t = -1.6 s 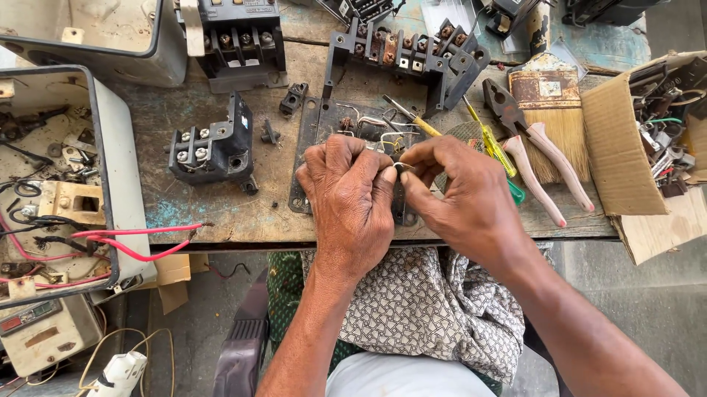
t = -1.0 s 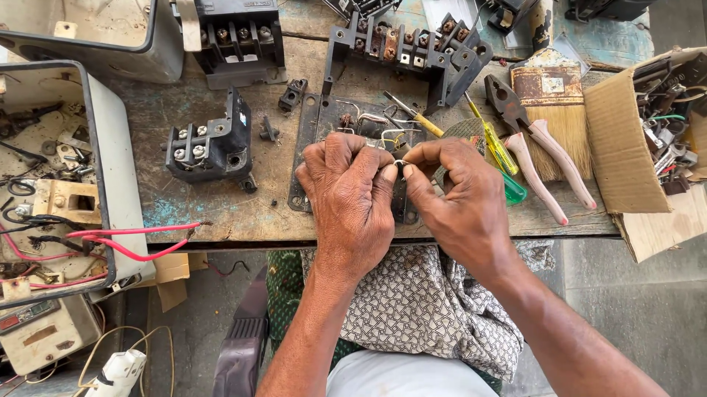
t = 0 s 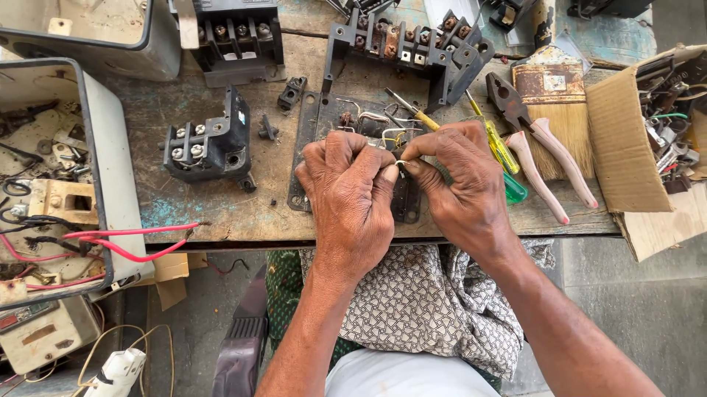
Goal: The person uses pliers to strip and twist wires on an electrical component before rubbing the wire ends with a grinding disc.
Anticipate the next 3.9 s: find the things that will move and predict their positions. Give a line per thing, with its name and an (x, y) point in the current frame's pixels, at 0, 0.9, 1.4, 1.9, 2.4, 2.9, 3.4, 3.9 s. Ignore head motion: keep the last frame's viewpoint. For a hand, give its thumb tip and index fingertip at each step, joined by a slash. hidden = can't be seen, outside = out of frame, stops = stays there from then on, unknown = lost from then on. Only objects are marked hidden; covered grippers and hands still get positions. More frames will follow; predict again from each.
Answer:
right hand: (405, 167)/(408, 154) (413, 172)/(412, 156) (409, 164)/(399, 172) (413, 169)/(412, 158) (417, 168)/(418, 154) (413, 167)/(413, 157) (413, 169)/(414, 155) (407, 161)/(406, 153)

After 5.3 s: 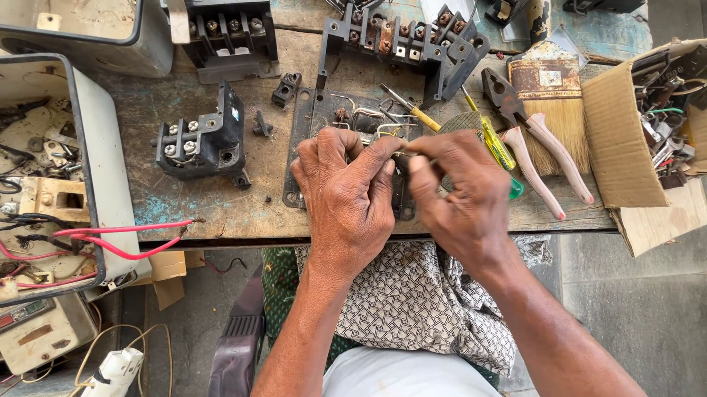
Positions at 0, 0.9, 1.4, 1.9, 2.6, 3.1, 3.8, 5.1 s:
pink-handled pliers: (524, 127) (527, 129) (604, 117) (533, 158) (480, 175) (475, 179) (476, 194) (472, 220)
left hand: (391, 162)/(395, 143) (401, 163)/(396, 144) (394, 167)/(395, 143) (395, 166)/(393, 146) (392, 165)/(392, 149) (390, 166)/(390, 156) stops
right hand: (417, 157)/(410, 149) (512, 165)/(557, 106) (637, 144)/(577, 119) (517, 205)/(517, 180) (509, 200)/(500, 150) (501, 208)/(499, 160) (489, 219)/(500, 204) (498, 220)/(476, 246)

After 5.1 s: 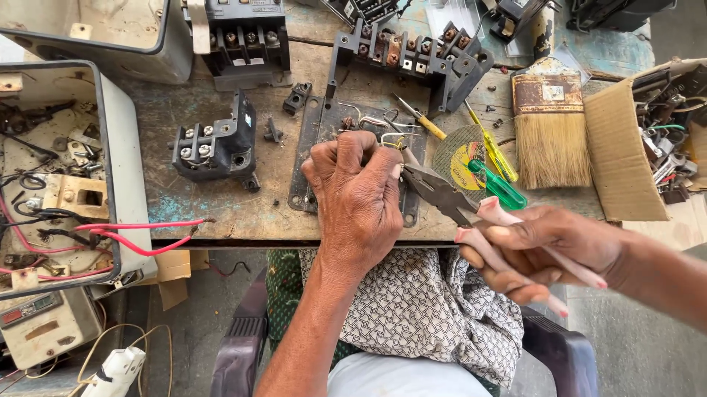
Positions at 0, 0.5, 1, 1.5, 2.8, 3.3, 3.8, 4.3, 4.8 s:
pink-handled pliers: (477, 225) (485, 177) (483, 219) (577, 134) (540, 140) stops
right hand: (503, 226)/(481, 251) (507, 193)/(523, 172) (503, 243)/(477, 253) (564, 172)/(597, 156) (408, 174)/(409, 160) (405, 172)/(410, 160) (403, 172)/(406, 160) (402, 173)/(404, 160) (407, 165)/(403, 153)

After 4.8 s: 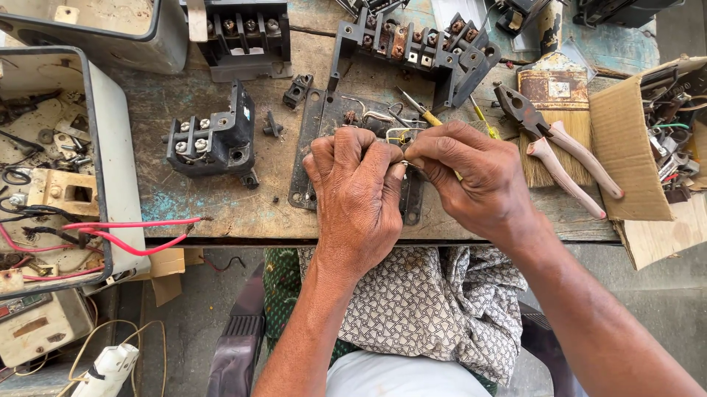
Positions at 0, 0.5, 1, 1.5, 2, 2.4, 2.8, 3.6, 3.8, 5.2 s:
grinding disc: (477, 127) (477, 127) (477, 127) (477, 127) (477, 127) (477, 127) (477, 127) (477, 127) (477, 127) (444, 155)
metal base plate with wired component: (360, 144) (358, 145) (360, 144) (362, 144) (361, 144) (360, 144) (360, 145) (370, 141) (378, 140) (358, 151)
left hand: (404, 168)/(401, 161) (402, 169)/(401, 160) (401, 166)/(401, 159) (392, 172)/(397, 162) (400, 166)/(396, 160) (399, 163)/(397, 161) (393, 164)/(395, 160) (412, 169)/(412, 148) (419, 167)/(411, 154) (402, 164)/(398, 149)
right hand: (413, 161)/(410, 148) (424, 163)/(412, 151) (451, 148)/(449, 153) (406, 176)/(410, 157) (408, 172)/(417, 165) (424, 175)/(426, 160) (407, 167)/(410, 156) (512, 166)/(519, 160) (528, 167)/(536, 153) (425, 153)/(456, 102)

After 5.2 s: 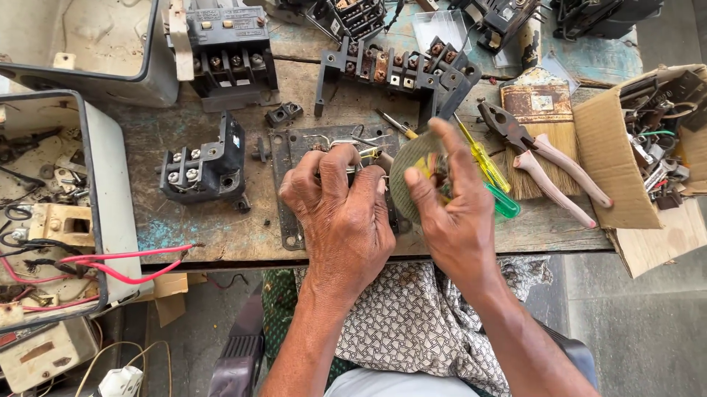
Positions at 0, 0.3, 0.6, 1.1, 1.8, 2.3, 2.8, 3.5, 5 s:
grinding disc: (422, 176) (422, 180) (415, 187) (422, 170) (422, 163) (421, 188) (423, 160) (495, 175) (429, 187)
right hand: (405, 174)/(432, 124) (406, 174)/(428, 128) (402, 179)/(422, 135) (412, 167)/(433, 123) (408, 152)/(425, 108) (408, 178)/(420, 135) (414, 156)/(428, 114) (516, 181)/(489, 136) (427, 170)/(426, 173)

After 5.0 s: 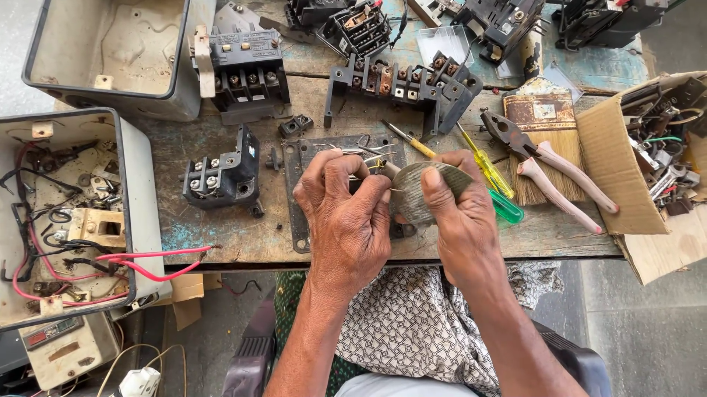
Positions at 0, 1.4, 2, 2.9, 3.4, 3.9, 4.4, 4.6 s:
grinding disc: (430, 192) (432, 188) (433, 191) (435, 182) (427, 187) (422, 206) (426, 190) (423, 209)
right hand: (427, 176)/(428, 179) (430, 193)/(434, 182) (431, 199)/(434, 192) (435, 189)/(440, 175) (428, 176)/(440, 140) (418, 186)/(424, 142) (422, 173)/(425, 138) (418, 191)/(416, 154)

